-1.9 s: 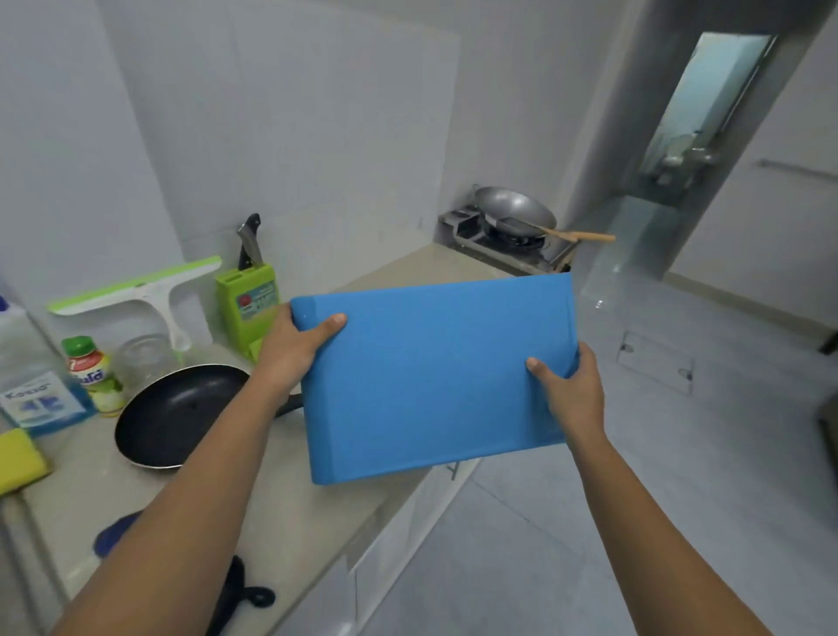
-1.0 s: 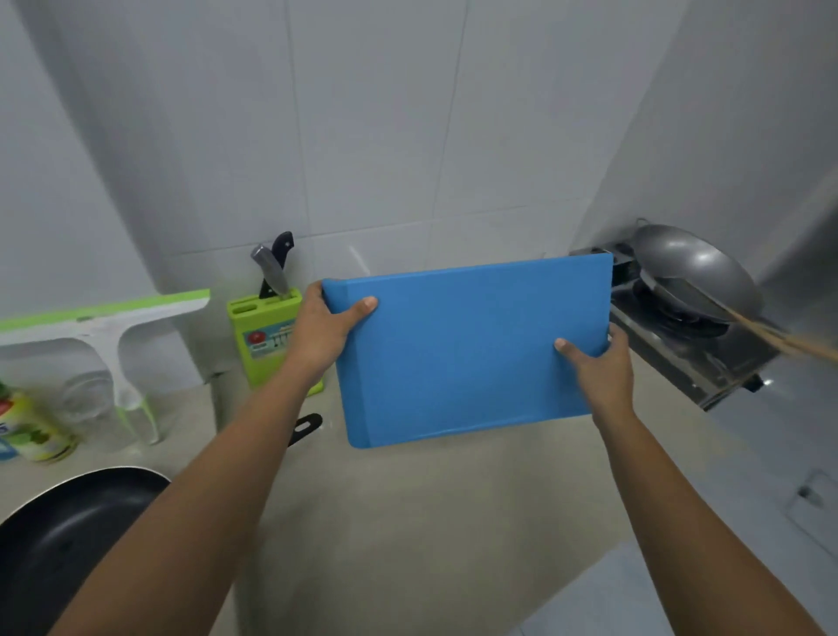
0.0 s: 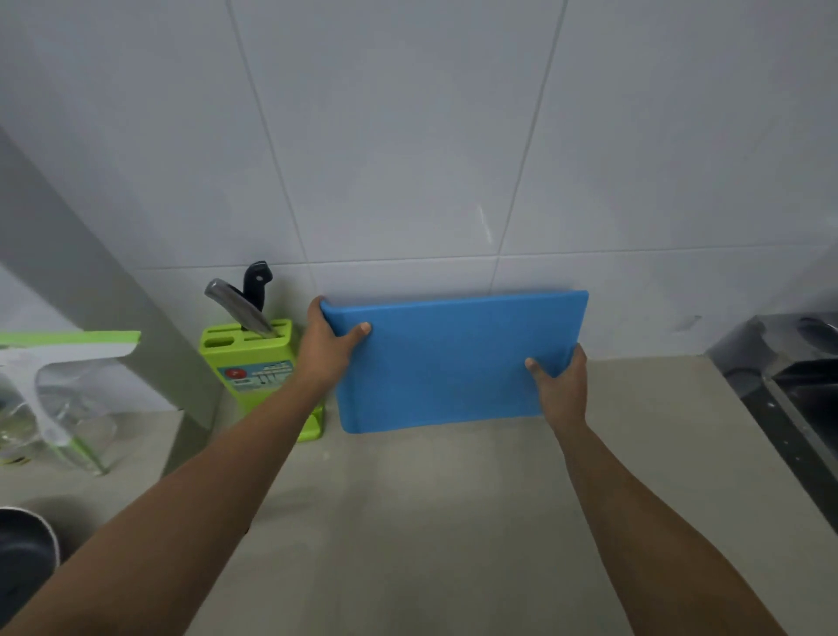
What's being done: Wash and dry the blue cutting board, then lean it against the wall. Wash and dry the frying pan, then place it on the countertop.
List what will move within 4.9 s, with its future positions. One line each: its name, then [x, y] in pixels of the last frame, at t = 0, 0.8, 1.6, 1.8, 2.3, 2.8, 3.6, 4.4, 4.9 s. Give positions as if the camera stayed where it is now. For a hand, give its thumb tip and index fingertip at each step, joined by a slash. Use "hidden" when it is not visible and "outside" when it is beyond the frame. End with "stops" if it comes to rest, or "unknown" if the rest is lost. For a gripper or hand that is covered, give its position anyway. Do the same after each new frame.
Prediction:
blue cutting board: [453, 361] [443, 355] [465, 338] stops
black frying pan: [16, 561] [16, 561] [16, 561] [16, 561] outside outside outside outside outside
left hand: [367, 323]/[337, 303] [357, 319]/[307, 299] [240, 494]/[213, 469] [127, 608]/[104, 600] outside outside outside outside outside
right hand: [527, 359]/[559, 341] [512, 349]/[553, 337] [389, 437]/[418, 401] [275, 498]/[299, 446] [114, 594]/[126, 527] outside/[65, 632] outside outside outside

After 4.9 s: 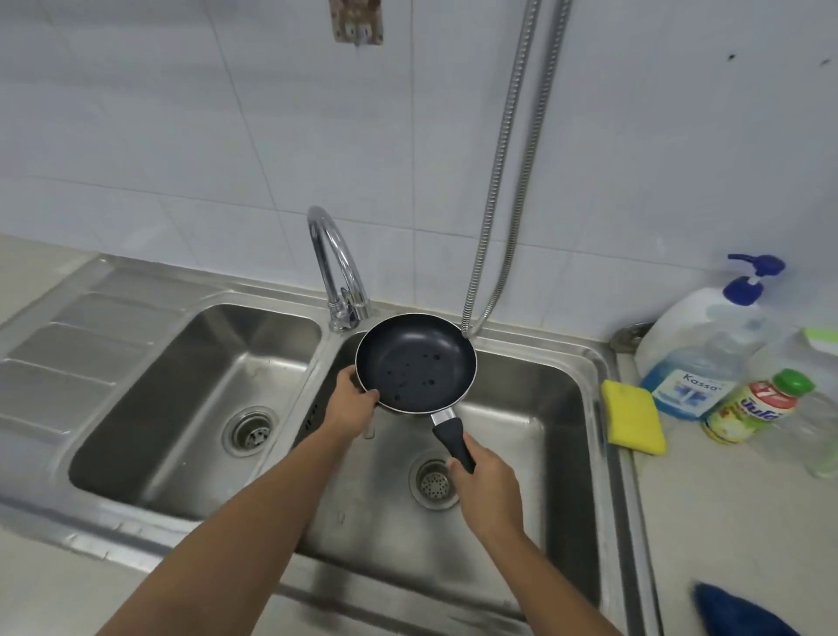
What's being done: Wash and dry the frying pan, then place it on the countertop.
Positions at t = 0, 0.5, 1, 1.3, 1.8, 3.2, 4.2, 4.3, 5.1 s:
black frying pan: [415, 363] [400, 351] [384, 361] [384, 380] [381, 387] [403, 380] [460, 402] [459, 405] [316, 406]
yellow sponge: [632, 417] [632, 417] [632, 417] [632, 417] [632, 417] [632, 417] [625, 409] [624, 411] [335, 425]
chrome tap handle: [348, 303] [347, 311] [345, 320] [347, 321] [345, 320] [350, 301] stops
left hand: [373, 398]/[359, 375] [360, 325]/[352, 288] [319, 341]/[330, 308] [320, 347]/[329, 311] [331, 360]/[325, 316] [414, 432]/[420, 450] [428, 453]/[431, 470] [425, 456]/[428, 473] [264, 430]/[268, 440]
right hand: [450, 461]/[450, 444] [426, 448]/[430, 433] [415, 458]/[414, 444] [411, 478]/[418, 453] [411, 486]/[418, 460] [395, 501]/[409, 463] [598, 427]/[617, 401] [599, 427]/[618, 402] [321, 434]/[331, 419]

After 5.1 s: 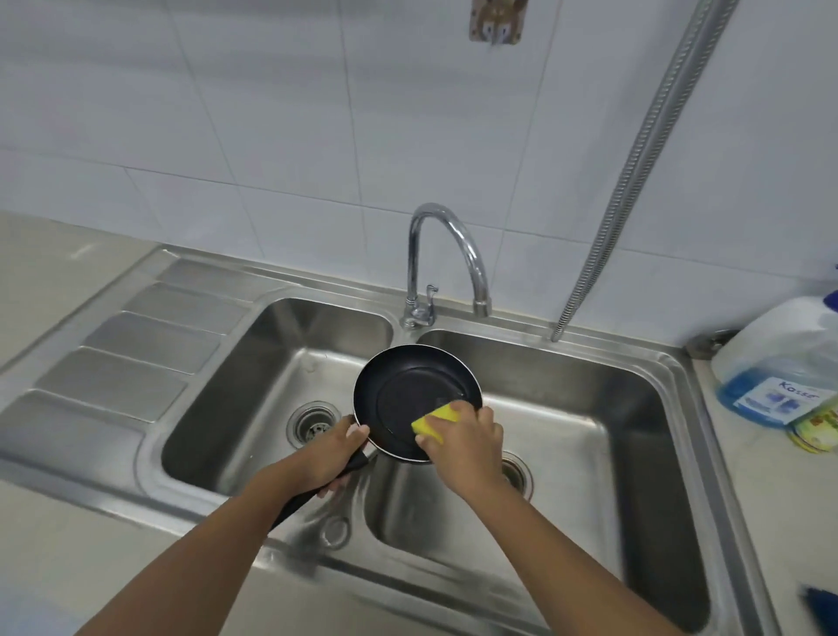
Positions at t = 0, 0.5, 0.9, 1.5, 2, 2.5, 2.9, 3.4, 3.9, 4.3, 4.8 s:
black frying pan: [418, 403] [397, 406] [399, 406] [405, 409] [399, 407] [397, 411] stops
yellow sponge: [436, 422] [376, 375] [366, 426] [363, 423] [381, 427] [395, 425] [399, 387] [387, 383] [358, 429] [416, 388] [396, 437]
left hand: [366, 426]/[367, 436] [336, 413]/[341, 413] [337, 411]/[318, 446] [329, 407]/[332, 404] [330, 400]/[325, 421] [342, 420]/[312, 448] [326, 427]/[299, 449] [333, 427]/[304, 445] [334, 421]/[305, 443] [334, 428]/[291, 450] [331, 428]/[301, 452]
right hand: [423, 431]/[426, 417] [382, 393]/[370, 374] [369, 435]/[362, 427] [370, 433]/[365, 429] [388, 441]/[386, 437] [407, 442]/[400, 421] [412, 404]/[400, 386] [391, 402]/[385, 387] [353, 443]/[354, 437] [433, 415]/[419, 397] [413, 444]/[401, 436]

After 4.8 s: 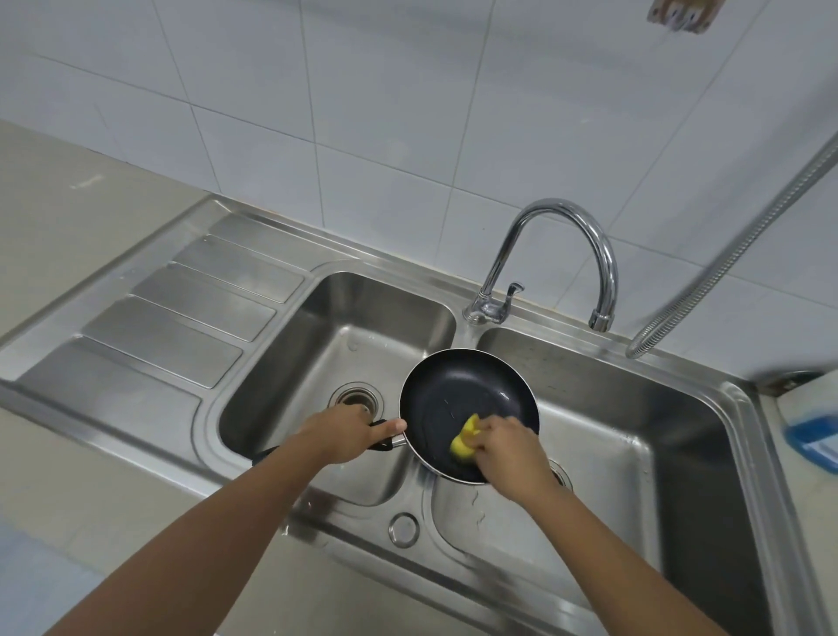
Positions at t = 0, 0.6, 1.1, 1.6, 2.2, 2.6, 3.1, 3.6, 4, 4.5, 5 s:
black frying pan: [469, 416] [471, 416] [474, 419] [475, 417] [475, 416] [476, 421] [479, 421] [594, 466] [698, 489] [704, 472] [687, 453]
yellow sponge: [466, 438] [452, 445] [469, 422] [475, 429] [425, 419] [484, 389] [451, 442] [566, 470] [685, 484] [798, 459] [804, 477]
left hand: [409, 422]/[362, 439] [411, 421]/[357, 447] [419, 431]/[368, 451] [414, 431]/[364, 454] [412, 432]/[357, 459] [416, 431]/[362, 451] [419, 431]/[363, 447] [527, 469]/[466, 482] [623, 492]/[563, 512] [642, 486]/[586, 512] [631, 473]/[576, 493]
right hand: [482, 447]/[465, 436] [466, 448]/[457, 442] [472, 435]/[469, 428] [474, 432]/[478, 428] [424, 435]/[418, 422] [489, 410]/[480, 390] [446, 460]/[450, 417] [555, 476]/[576, 470] [687, 487]/[687, 489] [793, 478]/[787, 444] [764, 478]/[763, 447]

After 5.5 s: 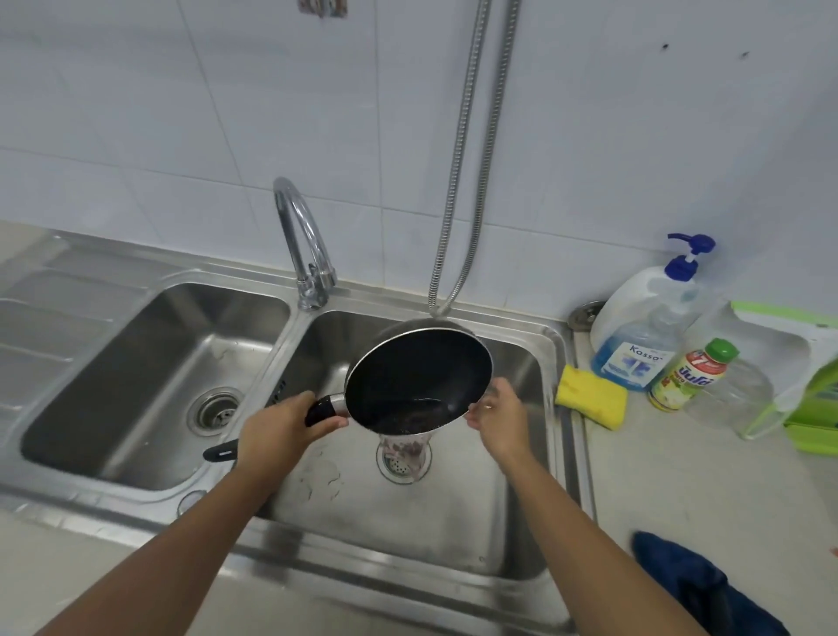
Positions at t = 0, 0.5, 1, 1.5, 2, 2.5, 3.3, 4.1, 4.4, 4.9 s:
black frying pan: [419, 378] [371, 387] [337, 369] [300, 356] [307, 358] [334, 368] [339, 359] [301, 375] [303, 368] [344, 370]
chrome tap handle: [316, 281] [316, 281] [316, 281] [318, 274] [305, 294] [305, 294] [305, 294] [312, 280] stops
left hand: [346, 419]/[309, 421] [294, 428]/[257, 429] [272, 401]/[235, 421] [241, 385]/[191, 411] [252, 389]/[204, 416] [277, 397]/[230, 424] [284, 387]/[237, 412] [243, 401]/[195, 427] [245, 393]/[196, 417] [288, 399]/[237, 423]
right hand: [482, 413]/[474, 394] [440, 418]/[427, 409] [403, 389]/[386, 375] [330, 290]/[318, 260] [316, 336]/[310, 306] [321, 404]/[334, 377] [293, 378]/[313, 363] [324, 280]/[312, 246] [303, 299]/[314, 265] [348, 387]/[377, 356]

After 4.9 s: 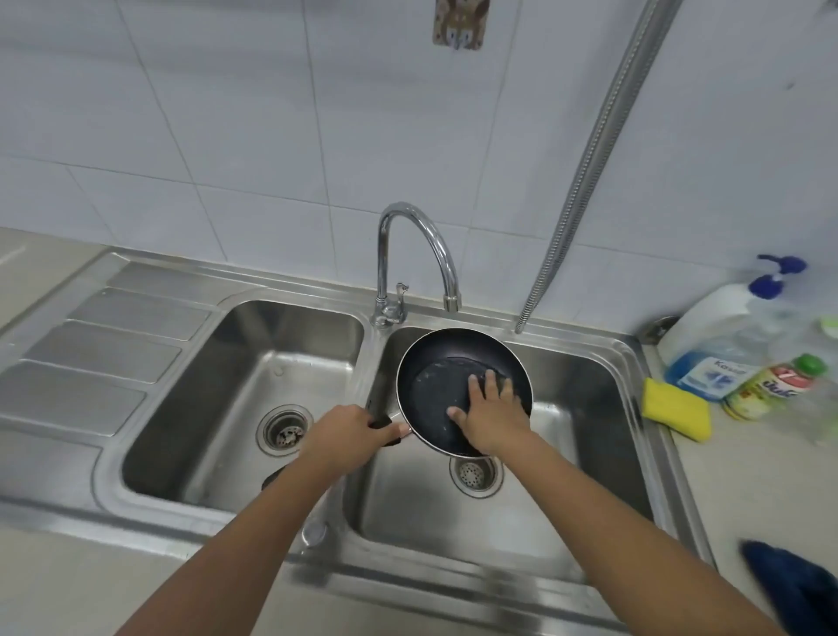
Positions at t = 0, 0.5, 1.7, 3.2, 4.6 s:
black frying pan: [463, 392] [526, 436] [618, 482] [373, 470] [383, 479]
blue and black cloth: [795, 587] [795, 587] [775, 595] [379, 406] [409, 512]
left hand: [411, 422]/[361, 448] [459, 457]/[412, 464] [549, 512]/[503, 527] [299, 497]/[297, 504] [300, 466]/[272, 490]
right hand: [452, 406]/[471, 374] [588, 456]/[580, 440] [785, 618]/[817, 577] [339, 432]/[380, 408] [366, 502]/[370, 514]

